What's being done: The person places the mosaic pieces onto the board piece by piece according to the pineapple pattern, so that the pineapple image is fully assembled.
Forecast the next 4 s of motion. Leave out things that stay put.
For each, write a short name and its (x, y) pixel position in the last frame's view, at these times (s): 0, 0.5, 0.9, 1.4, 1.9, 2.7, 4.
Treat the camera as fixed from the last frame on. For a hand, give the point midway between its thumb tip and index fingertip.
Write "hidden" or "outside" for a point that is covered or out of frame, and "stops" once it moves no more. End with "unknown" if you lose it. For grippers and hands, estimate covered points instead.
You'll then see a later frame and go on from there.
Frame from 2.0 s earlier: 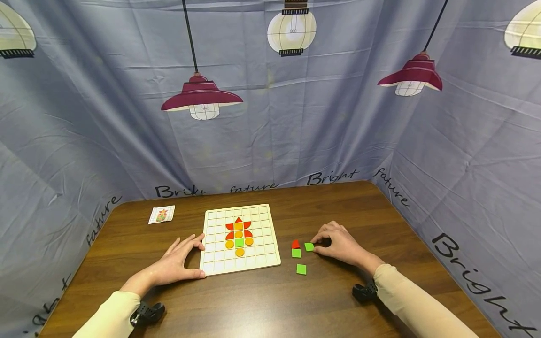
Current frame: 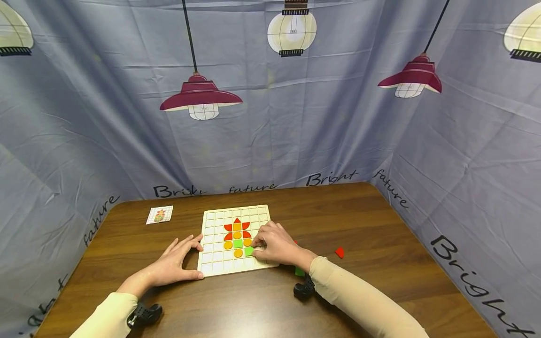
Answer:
right hand: (257, 251) (261, 247) (285, 228) (305, 234) (327, 242) (316, 249) (304, 257)

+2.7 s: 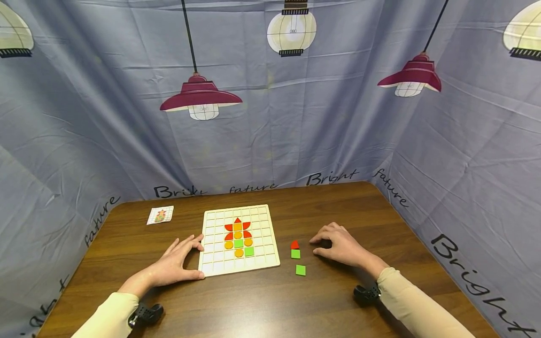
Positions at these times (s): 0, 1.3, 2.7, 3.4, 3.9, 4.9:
green square tile: (295, 253) (296, 254) (246, 243) (229, 255) stops
right hand: (317, 249) (305, 257) (256, 244) (237, 256) (238, 254) (260, 234)

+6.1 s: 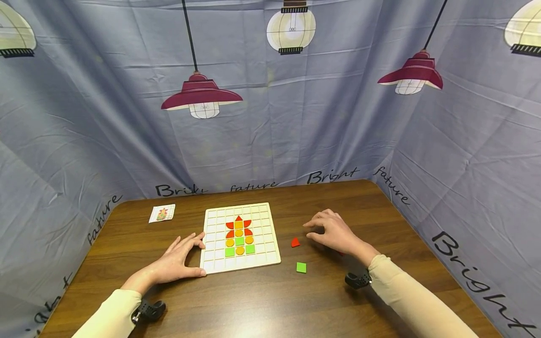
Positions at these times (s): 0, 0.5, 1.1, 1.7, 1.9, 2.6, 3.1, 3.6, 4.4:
right hand: (311, 233) (306, 241) (303, 242) (299, 241) (298, 243) (296, 244) (296, 242) (295, 242) (300, 244)

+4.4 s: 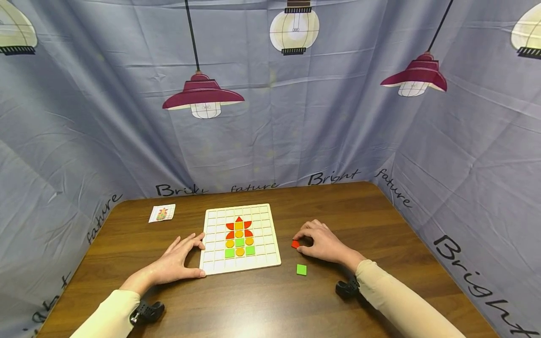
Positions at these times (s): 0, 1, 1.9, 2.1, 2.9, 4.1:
red quarter-circle tile: (295, 244) (293, 243) (255, 261) (254, 261) stops
right hand: (301, 246) (299, 246) (262, 263) (261, 265) (258, 261) (300, 235)

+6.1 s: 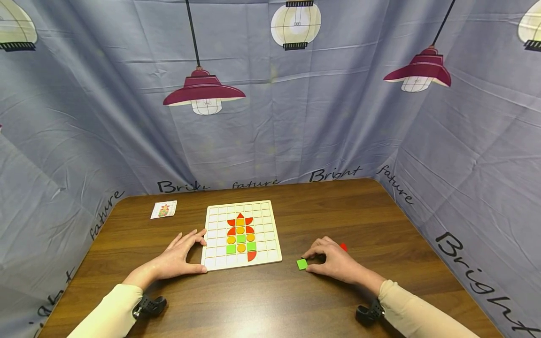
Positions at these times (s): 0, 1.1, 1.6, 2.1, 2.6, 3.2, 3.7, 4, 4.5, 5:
green square tile: (302, 264) (299, 263) (263, 253) (242, 259) stops
right hand: (310, 265) (308, 264) (273, 253) (252, 260) (251, 259) (255, 252) (292, 232) (314, 226) (338, 235) (347, 249)

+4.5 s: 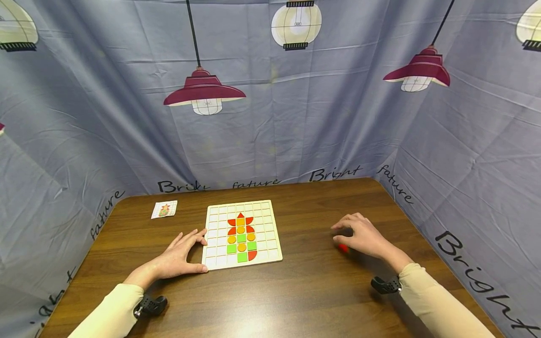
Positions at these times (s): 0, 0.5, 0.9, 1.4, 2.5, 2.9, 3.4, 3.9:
red quarter-circle tile: (343, 248) (342, 247) (342, 245) (339, 245) (335, 245) (329, 244) (276, 244) (237, 256)
right hand: (338, 235) (347, 248) (345, 248) (343, 246) (343, 247) (338, 247) (285, 247) (246, 258)

